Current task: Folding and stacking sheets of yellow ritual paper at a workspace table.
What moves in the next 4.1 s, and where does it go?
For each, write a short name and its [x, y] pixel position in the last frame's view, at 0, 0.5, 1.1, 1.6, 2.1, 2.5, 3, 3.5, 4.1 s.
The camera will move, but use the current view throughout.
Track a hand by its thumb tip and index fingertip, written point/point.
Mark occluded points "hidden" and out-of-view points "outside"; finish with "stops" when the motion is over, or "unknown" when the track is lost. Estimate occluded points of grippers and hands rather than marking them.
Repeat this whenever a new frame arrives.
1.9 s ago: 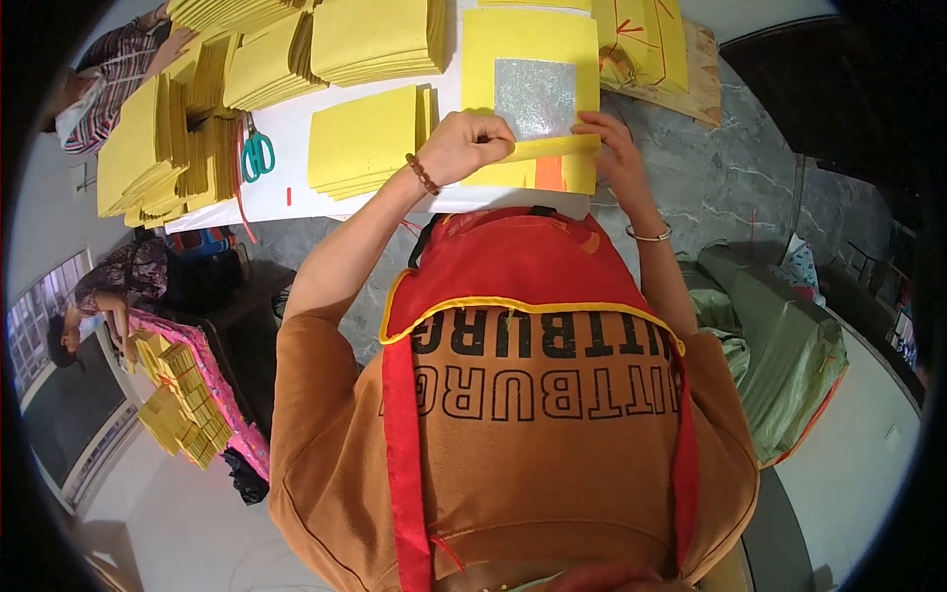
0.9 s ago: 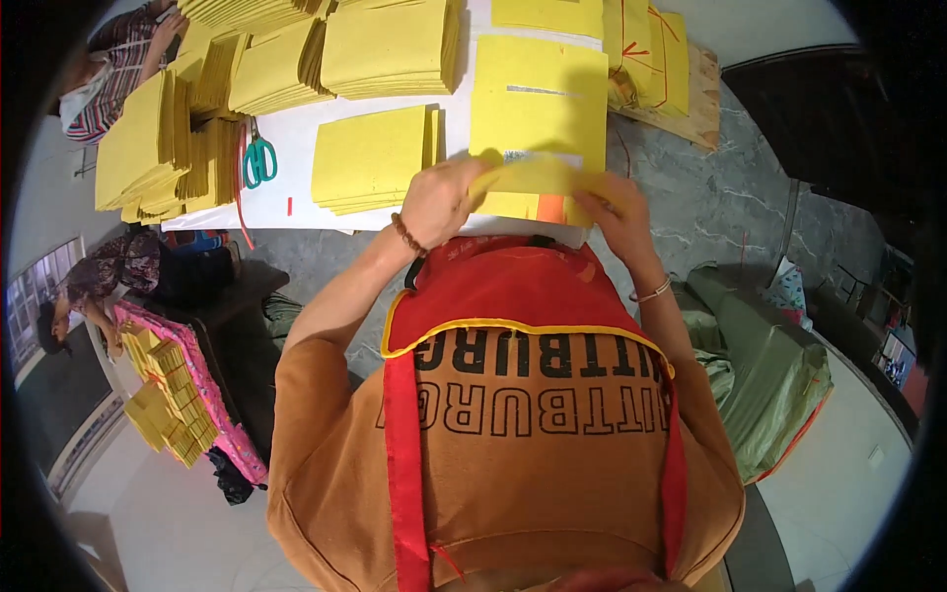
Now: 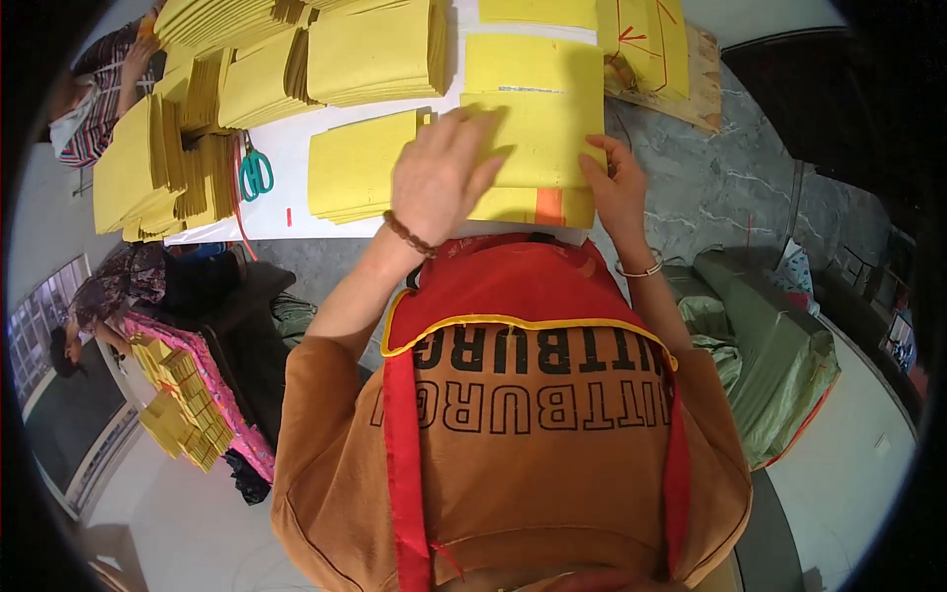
yellow ritual paper with silver foil: [533, 141] [534, 141] [534, 137] [393, 156] [370, 167] [361, 166] stops
left hand: [496, 160]/[480, 113] [558, 200]/[571, 144] [545, 185]/[562, 145] [397, 175]/[409, 132] [384, 205]/[387, 161] [372, 212]/[379, 155] [515, 216]/[530, 188] [516, 183]/[510, 180] [505, 218]/[531, 196]
right hand: [584, 157]/[588, 140] [581, 175]/[596, 146] [573, 208]/[573, 167] [650, 165]/[633, 133] [600, 180]/[587, 162] [572, 185]/[569, 166] [575, 175]/[568, 164] [602, 169]/[571, 165] [612, 172]/[574, 162]

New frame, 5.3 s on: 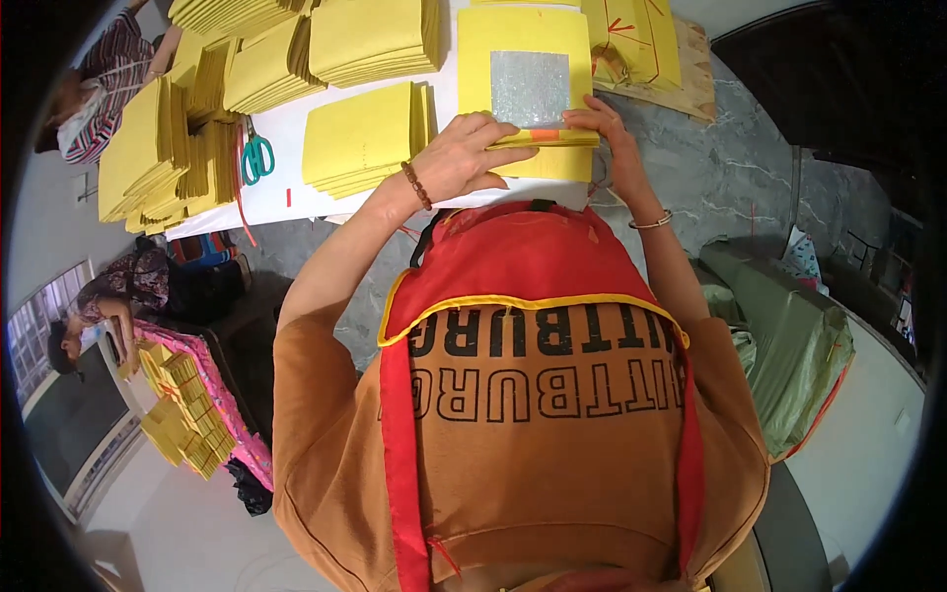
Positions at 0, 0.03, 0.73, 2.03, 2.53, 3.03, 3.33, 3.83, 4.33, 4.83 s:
yellow ritual paper with silver foil: [527, 81] [527, 81] [528, 74] [529, 106] [528, 98] [528, 85] [524, 87] [525, 86] [524, 85] [532, 84]
left hand: [501, 182]/[533, 149] [501, 183]/[533, 150] [496, 147]/[529, 130] [487, 164]/[494, 142] [496, 138]/[492, 130] [485, 90]/[475, 102] [475, 91]/[456, 76] [558, 117]/[554, 68] [545, 132]/[545, 78] [542, 124]/[543, 89]
right hand: [608, 121]/[569, 119] [607, 123]/[569, 120] [570, 140]/[570, 113] [576, 163]/[568, 146] [569, 153]/[565, 131] [566, 117]/[569, 95] [565, 111]/[567, 94] [567, 111]/[569, 94] [547, 136]/[555, 95] [584, 102]/[578, 93]

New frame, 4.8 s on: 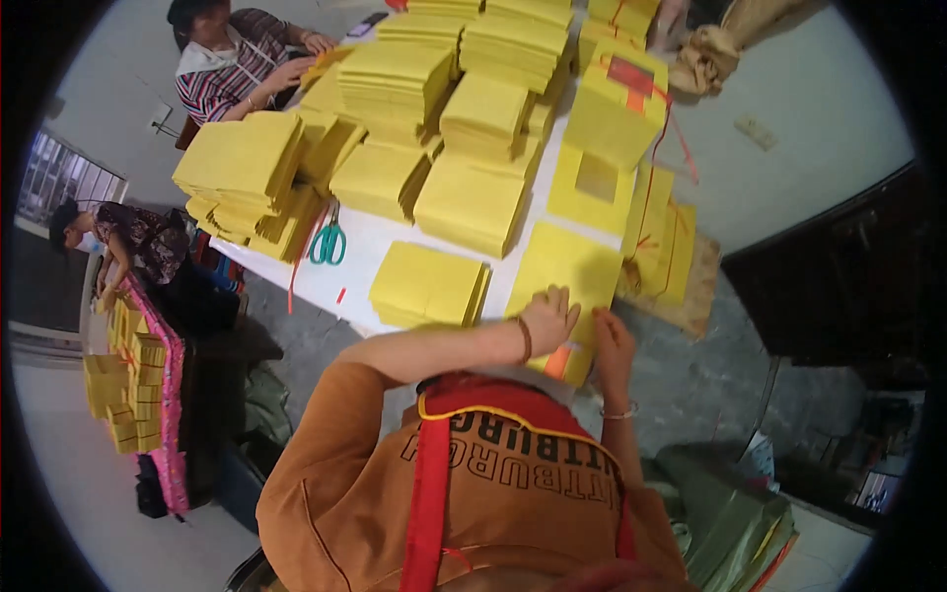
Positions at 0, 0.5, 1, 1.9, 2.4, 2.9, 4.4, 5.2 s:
yellow ritual paper with silver foil: [567, 296] [528, 281] [433, 280] stops
left hand: [561, 328]/[572, 301] [503, 293]/[532, 262] [419, 299]/[445, 273] [470, 336]/[498, 296] [535, 357]/[538, 349] [537, 348]/[535, 344] [522, 314]/[513, 312] [539, 297]/[533, 272]
right hand: [599, 321]/[596, 311] [643, 316]/[640, 301] [611, 323]/[609, 309] [581, 341]/[588, 327] [580, 341]/[581, 329] [583, 338]/[581, 328] [581, 352]/[581, 341] [585, 328]/[605, 303]

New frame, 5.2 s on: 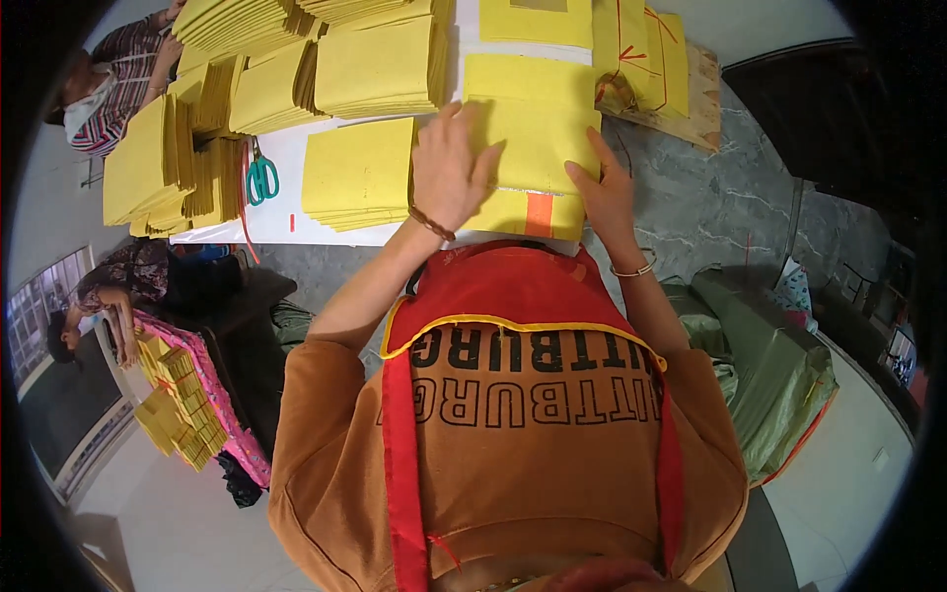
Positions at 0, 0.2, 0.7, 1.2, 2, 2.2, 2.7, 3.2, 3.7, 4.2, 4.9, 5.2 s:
yellow ritual paper with silver foil: [536, 145] [532, 145] [531, 149] [521, 154] [360, 170] [351, 163] stops
yellow ritual paper with silver foil: hidden hidden hidden hidden [528, 144] [528, 144] [528, 144] [528, 135] [528, 134] [529, 131] [538, 164] [539, 152]
left hand: [494, 145]/[477, 117] [545, 179]/[554, 134] [541, 193]/[549, 145] [535, 177]/[549, 140] [376, 205]/[381, 160] [372, 208]/[377, 160] [511, 225]/[520, 195] [513, 201]/[511, 197] [509, 195]/[507, 193] [497, 204]/[501, 157] [483, 192]/[478, 185] [485, 168]/[474, 167]
right hand: [569, 166]/[587, 131] [568, 166]/[586, 131] [544, 210]/[558, 168] [643, 145]/[630, 112] [577, 178]/[572, 164] [565, 191]/[564, 179] [561, 189]/[558, 178] [582, 172]/[562, 177] [600, 173]/[566, 173] [566, 192]/[565, 171] [575, 210]/[573, 187] [573, 170]/[595, 134]

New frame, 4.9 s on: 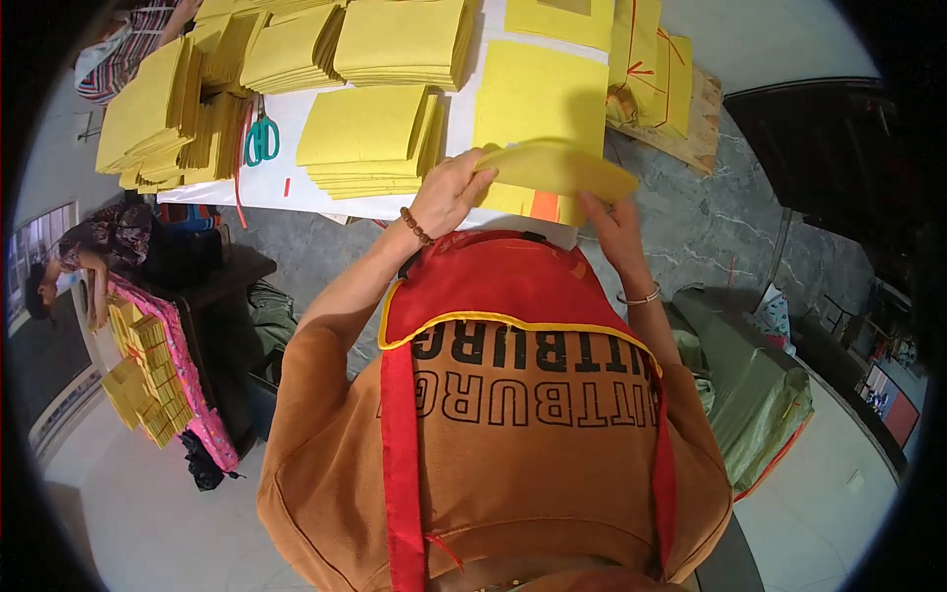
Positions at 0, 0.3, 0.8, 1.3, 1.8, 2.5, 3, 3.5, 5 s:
yellow ritual paper with silver foil: [547, 152] [550, 141] [541, 135] [540, 136] [539, 138] [436, 105] [378, 130] [369, 120] [364, 125]
left hand: [492, 172]/[486, 166] [496, 150]/[484, 148] [493, 140]/[479, 123] [547, 196]/[560, 147] [537, 193]/[554, 148] [415, 133]/[440, 88] [370, 166]/[387, 128] [377, 158]/[404, 106] [508, 184]/[510, 183]
right hand: [579, 201]/[578, 180] [582, 162]/[605, 131] [571, 160]/[585, 130] [571, 157]/[588, 130] [544, 200]/[563, 158] [600, 157]/[590, 123] [520, 164]/[507, 147] [578, 175]/[575, 162] [596, 179]/[573, 172]

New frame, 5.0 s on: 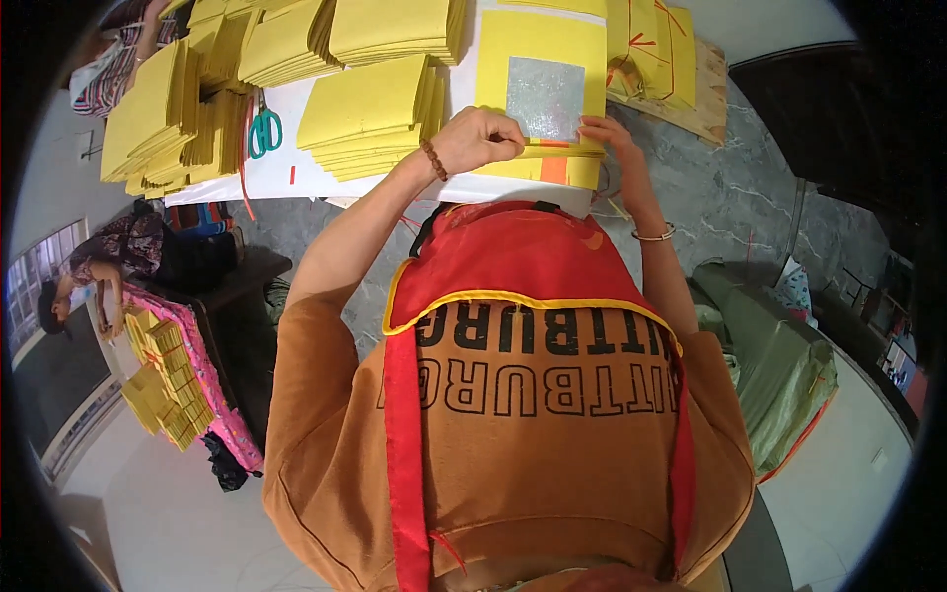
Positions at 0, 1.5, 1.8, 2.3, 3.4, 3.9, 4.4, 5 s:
yellow ritual paper with silver foil: [543, 89] [549, 105] [549, 107] [549, 111] [551, 106] [356, 102] [379, 101] [379, 103]
left hand: [515, 151]/[517, 151] [496, 103]/[485, 106] [496, 103]/[480, 82] [564, 140]/[571, 99] [542, 141]/[559, 107] [356, 125]/[364, 89] [352, 120]/[338, 119] [355, 112]/[375, 107]
right hand: [605, 140]/[581, 136] [590, 129]/[593, 107] [587, 125]/[592, 107] [586, 128]/[594, 107] [638, 124]/[627, 108] [466, 93]/[468, 75] [414, 102]/[432, 83] [431, 101]/[443, 81]

